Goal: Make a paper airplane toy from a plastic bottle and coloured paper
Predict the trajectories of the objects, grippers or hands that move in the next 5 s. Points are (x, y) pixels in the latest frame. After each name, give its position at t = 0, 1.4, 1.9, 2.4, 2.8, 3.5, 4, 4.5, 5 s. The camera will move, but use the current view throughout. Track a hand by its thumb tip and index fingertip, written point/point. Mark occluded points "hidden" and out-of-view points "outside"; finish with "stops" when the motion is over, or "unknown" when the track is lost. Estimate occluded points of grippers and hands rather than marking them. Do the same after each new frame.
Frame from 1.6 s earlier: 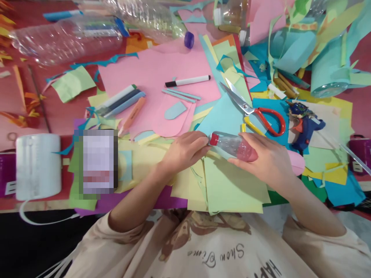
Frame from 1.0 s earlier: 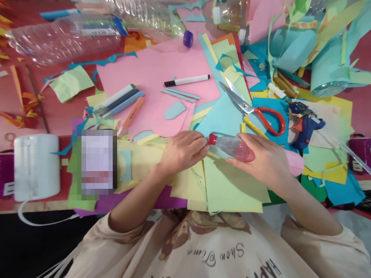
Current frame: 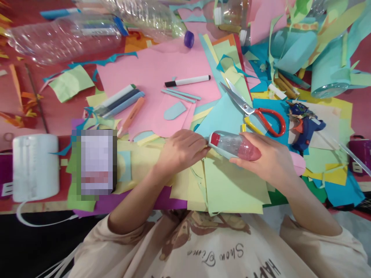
red-capped plastic bottle wrapped in pink paper: (252, 150) (252, 150) (253, 156) (253, 167) (252, 166) (250, 167) (254, 166) (255, 167) (258, 159)
small light blue paper strip: (209, 141) (209, 142) (208, 150) (208, 162) (206, 160) (205, 161) (211, 158) (211, 158) (211, 149)
left hand: (208, 146)/(203, 149) (202, 145)/(202, 151) (203, 138)/(200, 141) (211, 152)/(212, 152) (209, 150)/(208, 151) (209, 151)/(208, 154) (211, 149)/(213, 148) (210, 147)/(209, 149) (205, 138)/(208, 135)
right hand: (230, 155)/(238, 137) (230, 157)/(238, 137) (232, 162)/(239, 142) (231, 174)/(238, 150) (230, 173)/(237, 150) (227, 173)/(235, 151) (233, 175)/(242, 148) (233, 175)/(243, 149) (235, 166)/(243, 139)

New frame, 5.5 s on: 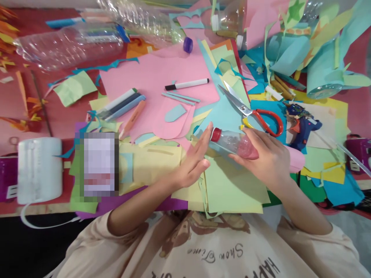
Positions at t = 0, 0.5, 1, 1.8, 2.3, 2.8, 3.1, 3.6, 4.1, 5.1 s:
red-capped plastic bottle wrapped in pink paper: (252, 148) (248, 151) (248, 152) (250, 152) (251, 153) (249, 154) (248, 154) (247, 155) (247, 155) (252, 155)
small light blue paper strip: (212, 134) (209, 141) (208, 143) (208, 145) (208, 146) (207, 146) (207, 147) (208, 149) (208, 149) (211, 146)
left hand: (210, 163)/(218, 129) (204, 140)/(211, 136) (201, 134)/(199, 138) (190, 127)/(186, 127) (187, 126)/(187, 134) (202, 137)/(198, 144) (207, 142)/(202, 152) (208, 144)/(199, 153) (207, 144)/(199, 153) (204, 143)/(201, 152)
right hand: (231, 151)/(240, 131) (228, 156)/(237, 137) (228, 157)/(238, 139) (230, 158)/(239, 137) (230, 159)/(239, 138) (229, 160)/(237, 139) (228, 160)/(236, 139) (227, 160)/(234, 141) (227, 159)/(234, 141) (230, 162)/(240, 140)

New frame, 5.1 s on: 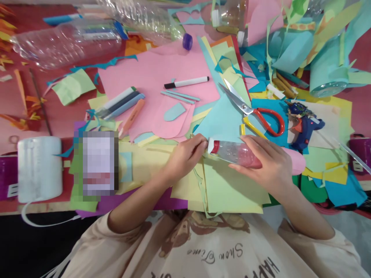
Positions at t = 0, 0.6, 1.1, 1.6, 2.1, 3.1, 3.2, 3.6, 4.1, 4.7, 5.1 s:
red-capped plastic bottle wrapped in pink paper: (252, 155) (255, 161) (251, 163) (247, 161) (248, 163) (267, 121) (261, 97) (241, 61) (239, 67) stops
small light blue paper strip: (210, 146) (213, 153) (208, 153) (206, 150) (205, 152) (197, 123) (199, 125) (205, 136) (205, 146) (213, 151) (217, 143)
white marker with black tip: (189, 82) (189, 82) (189, 82) (189, 82) (189, 82) (189, 82) (189, 82) (189, 82) (189, 85) (265, 78) (262, 121)
black marker cap: (169, 86) (169, 86) (169, 86) (169, 86) (169, 86) (169, 86) (169, 86) (169, 86) (170, 84) (244, 61) (240, 135)
left hand: (204, 143)/(201, 151) (207, 146)/(203, 158) (201, 145)/(201, 156) (201, 141)/(198, 153) (201, 140)/(196, 155) (192, 127)/(196, 120) (194, 129)/(200, 120) (202, 141)/(204, 124) (207, 141)/(201, 133) (211, 137)/(208, 139) (205, 126)/(200, 127)
right hand: (229, 161)/(240, 140) (233, 168)/(245, 144) (231, 167)/(244, 145) (229, 165)/(240, 141) (227, 169)/(238, 143) (234, 130)/(246, 98) (232, 112)/(249, 78) (213, 60)/(213, 39) (202, 85)/(204, 88) (284, 86)/(280, 92) (285, 92)/(276, 111)

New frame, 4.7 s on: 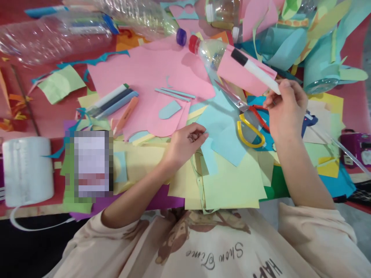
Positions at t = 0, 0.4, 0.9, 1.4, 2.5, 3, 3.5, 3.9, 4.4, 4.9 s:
small light blue paper strip: (210, 148) (214, 141) (210, 125) (209, 125) (215, 136) stops
white marker with black tip: (260, 74) (257, 117) (235, 130) (237, 146) (248, 126) (246, 127) (241, 132) (236, 139) (234, 139) (233, 142)
black marker cap: (239, 57) (236, 132) (212, 143) hidden (169, 132) stops
left hand: (208, 134)/(205, 136) (201, 124)/(197, 125) (218, 150)/(221, 135) (217, 150)/(216, 150) (212, 147)/(212, 121) (212, 151)/(212, 123) (213, 152)/(212, 124) unknown
right hand: (279, 82)/(275, 89) (279, 88)/(271, 108) (254, 111)/(252, 121) (223, 156)/(224, 147) (242, 122)/(237, 115) (244, 121)/(235, 116) (228, 128)/(228, 131) (222, 137)/(227, 141) (219, 138)/(224, 140) (218, 142)/(221, 145)

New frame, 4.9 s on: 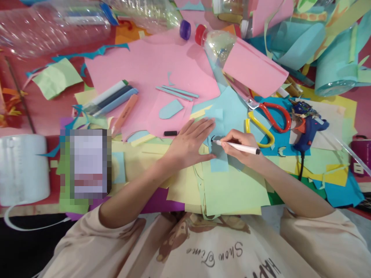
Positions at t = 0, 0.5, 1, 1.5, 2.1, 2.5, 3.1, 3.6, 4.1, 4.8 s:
white marker with black tip: (238, 147) (243, 141) (243, 142) (252, 142) (234, 144) (235, 144) (244, 143) (237, 145) (241, 146) (244, 141)
left hand: (215, 155)/(216, 125) (216, 156)/(215, 125) (216, 156)/(216, 125) (214, 154)/(215, 125) (215, 155)/(216, 127) (209, 153)/(226, 148) (208, 155)/(222, 149) stops
right hand: (221, 146)/(224, 148) (227, 138)/(227, 142) (226, 139)/(226, 142) (233, 136)/(226, 133) (225, 140)/(218, 132) (229, 145)/(219, 133) (228, 139)/(225, 141) (220, 145)/(219, 146) (224, 145)/(225, 149) (227, 139)/(226, 141)

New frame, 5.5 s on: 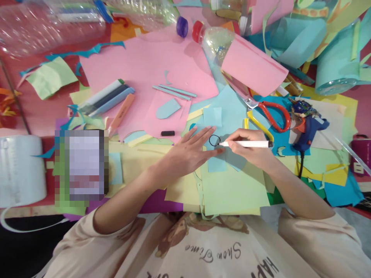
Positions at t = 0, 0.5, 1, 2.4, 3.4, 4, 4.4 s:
white marker with black tip: (245, 144) (244, 144) (252, 136) (237, 146) (235, 151) (237, 153) (238, 153)
left hand: (207, 155)/(221, 150) (207, 154)/(221, 150) (207, 150)/(223, 145) (211, 149)/(212, 124) (203, 142)/(211, 125) (205, 144)/(211, 119) (205, 144)/(211, 120)
right hand: (227, 143)/(227, 147) (226, 144)/(227, 148) (234, 132)/(233, 135) (219, 144)/(219, 145) (217, 153)/(218, 157) (219, 155)/(225, 161) (221, 156)/(229, 162)

